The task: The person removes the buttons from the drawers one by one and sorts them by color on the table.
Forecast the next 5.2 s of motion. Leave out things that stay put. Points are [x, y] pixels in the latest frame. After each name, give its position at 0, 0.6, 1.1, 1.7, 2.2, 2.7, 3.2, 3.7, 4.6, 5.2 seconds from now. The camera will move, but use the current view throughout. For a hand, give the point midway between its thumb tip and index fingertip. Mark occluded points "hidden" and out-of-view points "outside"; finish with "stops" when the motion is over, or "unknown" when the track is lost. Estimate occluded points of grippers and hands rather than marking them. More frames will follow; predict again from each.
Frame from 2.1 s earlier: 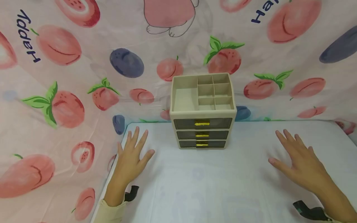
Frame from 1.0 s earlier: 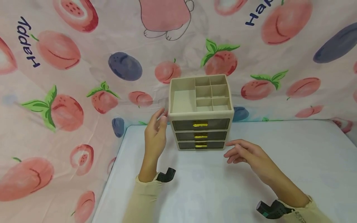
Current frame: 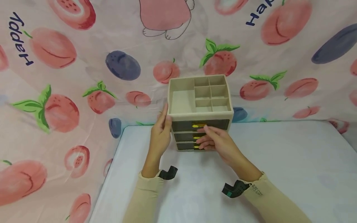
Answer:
translucent gray drawer with gold handle: [199, 126] [201, 127] [200, 127] [201, 129] [202, 132] [202, 135] [202, 134] [202, 134] [202, 138] [203, 141]
right hand: [201, 129] [200, 128] [199, 129] [199, 132] [200, 138] [199, 142] [204, 145] [201, 139] [202, 145] [203, 153]

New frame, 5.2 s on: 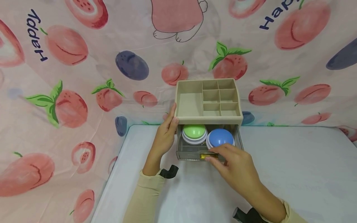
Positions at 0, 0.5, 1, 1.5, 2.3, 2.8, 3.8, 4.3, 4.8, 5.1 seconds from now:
blue push button with white base: [220, 139] [220, 139] [220, 139] [220, 139] [218, 145] [218, 145] [222, 140] [228, 135] [235, 132] [244, 130]
right hand: [208, 156] [207, 161] [211, 161] [221, 145] [216, 144] [214, 145] [217, 138] [224, 134] [231, 130] [239, 125]

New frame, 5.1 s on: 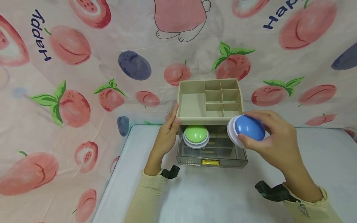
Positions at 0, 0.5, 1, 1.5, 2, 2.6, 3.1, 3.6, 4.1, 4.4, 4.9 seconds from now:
blue push button with white base: [247, 131] [261, 124] [267, 124] [262, 129] [257, 137] [254, 144] stops
right hand: [242, 126] [257, 116] [267, 116] [260, 122] [255, 131] [252, 138] [251, 140] [251, 141] [249, 141] [249, 141] [259, 132]

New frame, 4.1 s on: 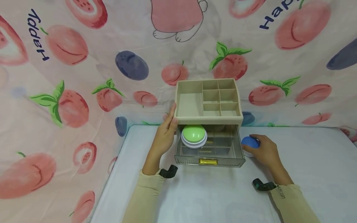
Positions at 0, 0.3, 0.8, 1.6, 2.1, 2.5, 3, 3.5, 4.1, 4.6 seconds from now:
green push button with white base: [194, 135] [194, 135] [194, 135] [194, 135] [194, 135] [194, 135] [193, 136] [194, 142] [194, 143] [195, 144]
right hand: [247, 141] [247, 140] [257, 131] [233, 124] [202, 131] [193, 135] [191, 138] [193, 143] stops

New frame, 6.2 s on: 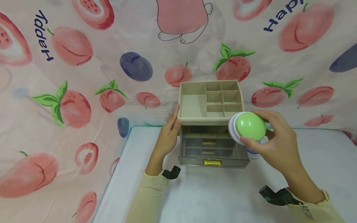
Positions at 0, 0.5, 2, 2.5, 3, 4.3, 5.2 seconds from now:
green push button with white base: [249, 128] [268, 140] [263, 169] stops
right hand: [247, 126] [266, 138] [261, 168] [260, 168] [260, 168] [247, 144] [208, 161]

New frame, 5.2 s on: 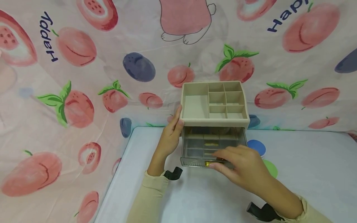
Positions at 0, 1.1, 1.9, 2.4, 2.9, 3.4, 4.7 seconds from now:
translucent gray drawer with gold handle: [214, 149] [214, 146] [214, 141] [214, 137] [214, 136] [214, 136] [213, 132]
right hand: [211, 162] [211, 158] [211, 146] [210, 139] [211, 136] [216, 147] [212, 134]

